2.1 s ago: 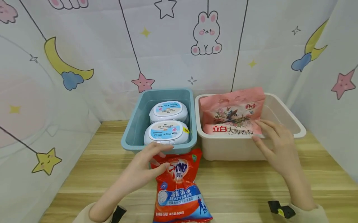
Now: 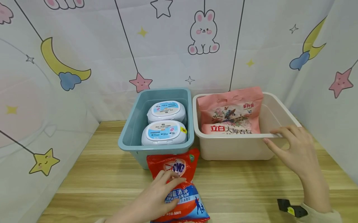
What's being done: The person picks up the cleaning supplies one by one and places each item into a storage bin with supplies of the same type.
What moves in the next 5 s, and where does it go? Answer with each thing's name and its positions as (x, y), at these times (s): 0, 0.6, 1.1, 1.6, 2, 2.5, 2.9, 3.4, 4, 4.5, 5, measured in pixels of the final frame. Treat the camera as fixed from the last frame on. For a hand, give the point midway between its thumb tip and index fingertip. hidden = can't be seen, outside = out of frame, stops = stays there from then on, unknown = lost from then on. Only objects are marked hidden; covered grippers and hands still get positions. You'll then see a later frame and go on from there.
red and blue OMO detergent bag: (177, 188) (177, 188) (177, 188) (177, 188) (177, 189) (176, 190) (177, 191) (182, 194) (189, 197) (196, 198) (204, 198)
left hand: (181, 190) (185, 202) (185, 205) (184, 207) (183, 207) (184, 205) (184, 204) (186, 207) (195, 214) (201, 218) (209, 219)

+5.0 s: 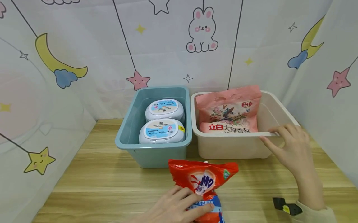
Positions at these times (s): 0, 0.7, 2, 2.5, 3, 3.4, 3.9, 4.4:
red and blue OMO detergent bag: (201, 198) (209, 195) (225, 178) (227, 170) (230, 160) (229, 145) (229, 127) (232, 116)
left hand: (206, 218) (213, 219) (225, 208) (224, 195) (228, 180) (230, 162) (230, 140) (233, 125)

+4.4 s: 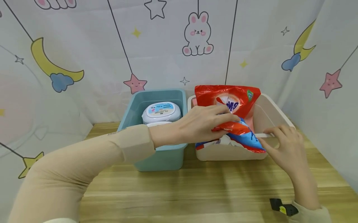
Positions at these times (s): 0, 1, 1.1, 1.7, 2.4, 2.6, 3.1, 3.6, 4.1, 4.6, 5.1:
red and blue OMO detergent bag: (228, 118) (228, 106) (228, 105) (224, 109) (220, 115) (219, 116) (217, 118) (217, 119) (216, 120) stops
left hand: (228, 127) (231, 109) (231, 109) (227, 114) (224, 122) (222, 124) (221, 127) (220, 128) (220, 130) stops

